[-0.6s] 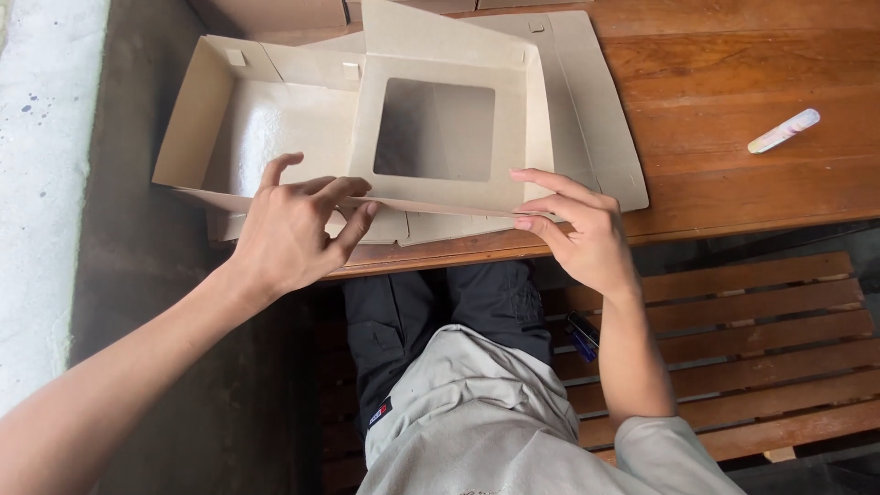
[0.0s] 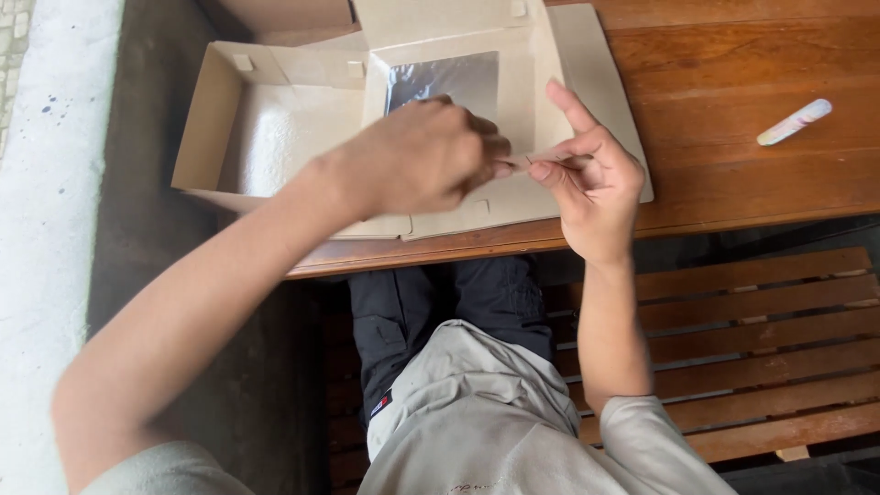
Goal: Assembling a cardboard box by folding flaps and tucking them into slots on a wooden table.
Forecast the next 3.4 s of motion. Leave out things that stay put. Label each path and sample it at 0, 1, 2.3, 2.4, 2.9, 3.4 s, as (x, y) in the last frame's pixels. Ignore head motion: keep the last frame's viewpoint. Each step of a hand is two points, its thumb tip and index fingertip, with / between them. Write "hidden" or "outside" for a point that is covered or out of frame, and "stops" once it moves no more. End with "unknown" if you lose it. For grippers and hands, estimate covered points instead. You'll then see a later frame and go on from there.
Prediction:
cardboard box with window lid: (371, 124) (374, 120) (369, 127) (364, 127) (361, 133) (356, 134)
left hand: (509, 175)/(475, 182) (504, 192)/(519, 187) (494, 182)/(490, 204) (491, 186)/(490, 204) (488, 192)/(495, 199) (475, 197)/(482, 204)
right hand: (533, 163)/(552, 160) (557, 145)/(552, 144) (515, 193)/(507, 208) (510, 195)/(501, 206) stops

